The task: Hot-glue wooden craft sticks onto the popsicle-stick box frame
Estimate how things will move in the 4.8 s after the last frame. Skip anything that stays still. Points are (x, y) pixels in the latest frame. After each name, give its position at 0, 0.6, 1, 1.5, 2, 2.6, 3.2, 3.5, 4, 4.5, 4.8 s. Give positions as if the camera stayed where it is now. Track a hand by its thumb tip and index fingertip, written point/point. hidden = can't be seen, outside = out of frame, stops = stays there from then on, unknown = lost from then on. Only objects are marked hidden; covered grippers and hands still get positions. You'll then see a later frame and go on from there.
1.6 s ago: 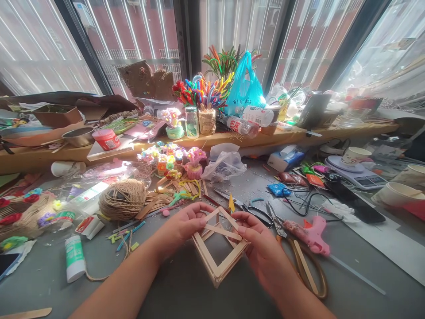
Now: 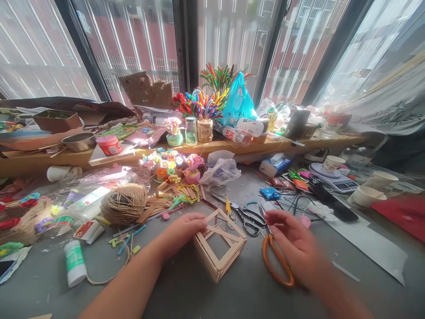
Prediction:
pink hot glue gun: (304, 223) (294, 235) (325, 234) (285, 257) (283, 254) (284, 254) (284, 253) (288, 252) (270, 215) (303, 218) (304, 222)
right hand: (272, 224)/(266, 213) (301, 233)/(283, 225) (316, 238)/(303, 211) (282, 259)/(260, 242) (278, 258)/(257, 243) (275, 261)/(255, 246) (273, 260)/(256, 245) (277, 260)/(260, 247) (256, 225)/(254, 221) (296, 222)/(289, 215) (298, 228)/(296, 222)

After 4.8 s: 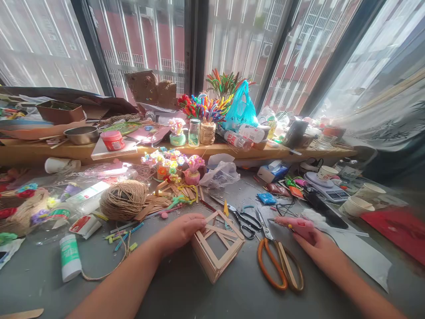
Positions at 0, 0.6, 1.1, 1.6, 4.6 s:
popsicle-stick box frame: (217, 245) (218, 245) (217, 248) (217, 246) (215, 271)
wooden craft stick: (221, 231) (221, 232) (221, 234) (220, 234) (217, 261)
left hand: (208, 223)/(200, 234) (208, 224)/(201, 235) (208, 225)/(202, 235) (208, 224)/(202, 234) (195, 293)/(204, 230)
right hand: (293, 233)/(291, 227) (279, 254)/(272, 247) (222, 233)/(229, 237) (222, 234)/(228, 239) unknown

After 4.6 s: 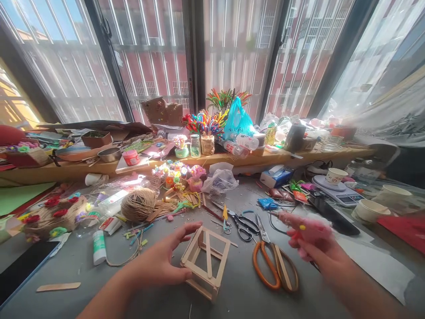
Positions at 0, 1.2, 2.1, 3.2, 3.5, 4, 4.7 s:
pink hot glue gun: hidden (242, 237) (241, 237) (241, 236) (242, 237) (248, 234) (249, 229)
left hand: (188, 276)/(200, 227) (211, 246)/(202, 263) (209, 245)/(203, 262) (210, 244)/(204, 258) (211, 244)/(204, 259) (212, 245)/(204, 260) (214, 276)/(215, 252)

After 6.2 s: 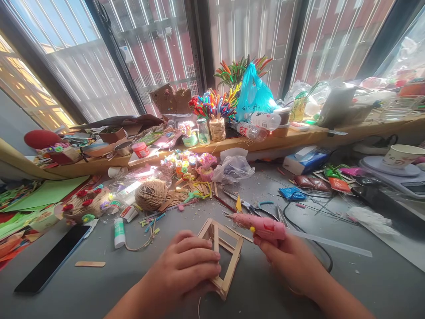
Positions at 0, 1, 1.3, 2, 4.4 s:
pink hot glue gun: (262, 228) (261, 227) (260, 227) (264, 221) (337, 233)
left hand: (215, 286)/(220, 273) (199, 255)/(222, 242) (198, 251)/(222, 241) (198, 275)/(199, 213) (208, 295)/(207, 222)
right hand: (251, 235)/(238, 220) (250, 234)/(237, 219) (250, 235)/(237, 219) (253, 228)/(242, 212) (348, 261)/(350, 254)

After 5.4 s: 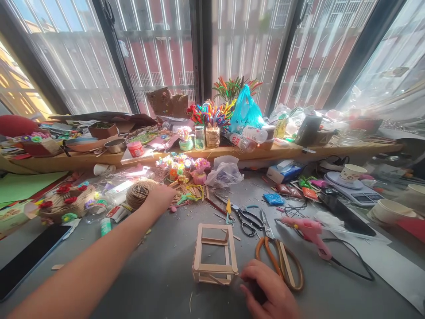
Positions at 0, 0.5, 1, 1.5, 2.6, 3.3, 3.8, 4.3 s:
popsicle-stick box frame: (214, 254) (214, 254) (214, 254) (214, 254) (213, 233) stops
wooden craft stick: (174, 184) (195, 217) (215, 247) (216, 239) (214, 226) stops
left hand: (179, 200)/(179, 192) (190, 200)/(189, 202) (214, 226)/(204, 230) (210, 220)/(211, 223) (212, 212)/(211, 212) (212, 210)/(208, 215) (213, 211)/(209, 216) (211, 217)/(212, 215)
right hand: (246, 285)/(243, 286) (254, 276)/(249, 269) (233, 277)/(216, 271) (231, 263)/(218, 256) (226, 242)/(215, 237) (229, 239)/(219, 240) stops

